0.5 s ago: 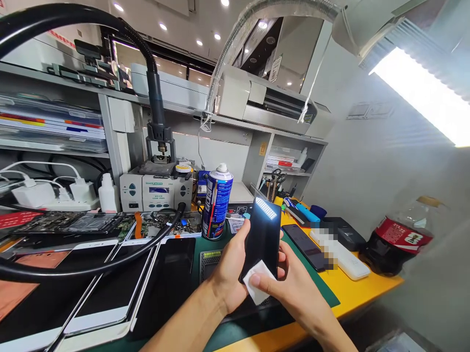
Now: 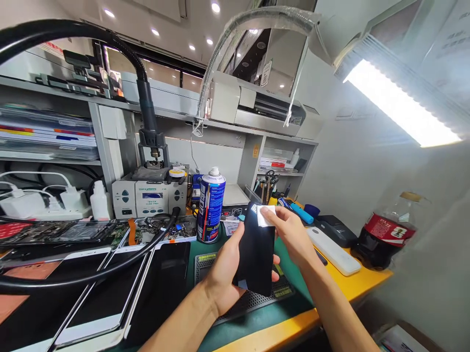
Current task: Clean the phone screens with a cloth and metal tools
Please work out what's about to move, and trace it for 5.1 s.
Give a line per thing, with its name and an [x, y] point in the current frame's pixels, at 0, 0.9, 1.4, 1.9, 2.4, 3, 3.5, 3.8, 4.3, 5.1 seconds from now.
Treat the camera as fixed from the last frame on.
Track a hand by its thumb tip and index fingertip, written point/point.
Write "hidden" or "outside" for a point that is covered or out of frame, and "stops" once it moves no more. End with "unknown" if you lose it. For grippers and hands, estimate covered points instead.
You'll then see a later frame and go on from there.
phone screen panel with copper-pink back: [256, 249] [254, 249] [254, 248] [253, 246] [250, 239] [246, 235] [252, 236] [250, 236] [260, 242] [247, 238]
small white cleaning cloth: [266, 216] [266, 272] [268, 216] [265, 228] [264, 269] [241, 279] [256, 280] [266, 279] [278, 289] [269, 207]
left hand: [246, 224]/[273, 236] [246, 224]/[270, 231] [246, 221]/[273, 230] [243, 221]/[267, 229] [236, 219]/[265, 230] [234, 218]/[262, 229] [239, 217]/[267, 232] [237, 219]/[264, 231] [246, 222]/[281, 243] [233, 220]/[268, 244]
right hand: [264, 207]/[261, 212] [266, 256]/[262, 249] [270, 206]/[263, 214] [265, 219]/[260, 225] [263, 257]/[261, 285] [241, 267]/[244, 254] [253, 272]/[251, 282] [261, 271]/[254, 281] [275, 271]/[270, 294] [269, 199]/[269, 209]

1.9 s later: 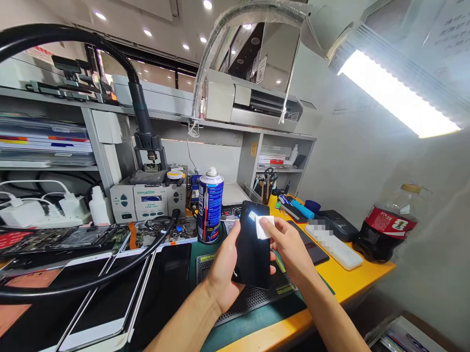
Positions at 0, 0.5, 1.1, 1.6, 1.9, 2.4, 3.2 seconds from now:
phone screen panel with copper-pink back: [253, 245] [250, 238] [245, 235] [251, 236] [250, 236] [260, 241] [247, 237]
small white cleaning cloth: [264, 227] [265, 268] [242, 279] [257, 280] [267, 278] [279, 288] [268, 206]
left hand: [242, 221]/[266, 228] [236, 219]/[264, 228] [233, 219]/[262, 228] [237, 217]/[266, 231] [235, 219]/[264, 230] [245, 222]/[281, 241] [233, 220]/[269, 243]
right hand: [264, 218]/[259, 224] [263, 256]/[263, 284] [242, 267]/[244, 253] [254, 272]/[253, 282] [262, 270]/[255, 281] [276, 270]/[272, 293] [268, 197]/[268, 208]

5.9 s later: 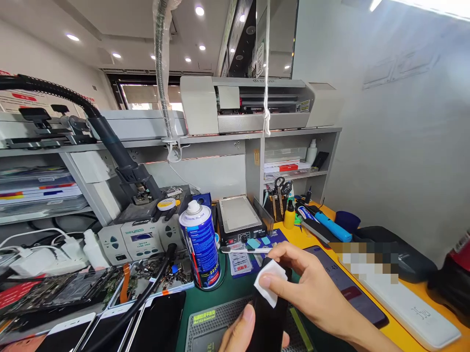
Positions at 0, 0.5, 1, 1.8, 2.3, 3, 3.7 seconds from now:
phone screen panel with copper-pink back: hidden hidden [263, 320] [266, 304] [252, 297] [255, 300] [266, 347]
small white cleaning cloth: [269, 282] [277, 260] [282, 249] [278, 246] [282, 257] [279, 250] [274, 262]
right hand: [262, 276]/[273, 272] [273, 248]/[274, 271] [279, 235]/[277, 257] [277, 238]/[276, 259] [279, 246]/[285, 270] [273, 262]/[278, 268] [276, 282]/[270, 281]

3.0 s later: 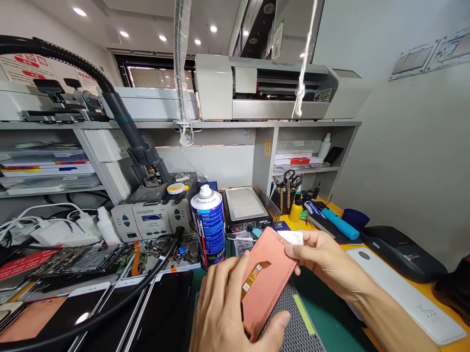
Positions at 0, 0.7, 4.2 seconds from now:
phone screen panel with copper-pink back: [264, 284] [275, 326] outside
small white cleaning cloth: [291, 239] [286, 249] [255, 321]
left hand: [271, 306]/[248, 256] [250, 279]/[300, 319] outside
right hand: [283, 249]/[288, 256] [287, 268]/[279, 268] [333, 212]/[337, 207]

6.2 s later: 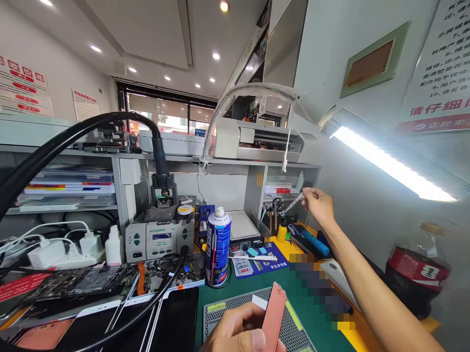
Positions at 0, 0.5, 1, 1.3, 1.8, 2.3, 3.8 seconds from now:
metal tweezers: [295, 202] [263, 247] [297, 244] [293, 268] [292, 269] [293, 268] [293, 242]
right hand: [299, 190]/[300, 187] [259, 251]/[258, 251] [277, 243]/[270, 238] [268, 273]/[264, 265] [266, 272]/[261, 264] [268, 272]/[263, 267] [281, 244]/[277, 244]

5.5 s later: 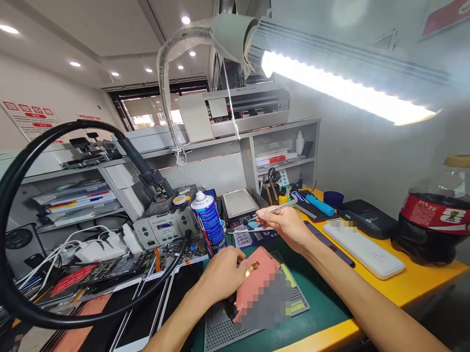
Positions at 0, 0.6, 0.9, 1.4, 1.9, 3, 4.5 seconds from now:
phone screen panel with copper-pink back: [251, 285] [248, 286] [248, 286] [248, 286] [248, 286] [248, 286] [258, 250]
metal tweezers: [278, 208] [269, 215] [269, 216] [267, 216] [266, 220] [270, 214] [273, 203]
left hand: [249, 258]/[247, 253] [242, 232]/[242, 232] [235, 233]/[237, 237] unknown
right hand: [259, 212]/[257, 217] [252, 228]/[252, 233] [252, 227]/[251, 231] [251, 224]/[250, 226] [249, 235]/[250, 227] [252, 221]/[255, 222] [270, 200]/[262, 197]

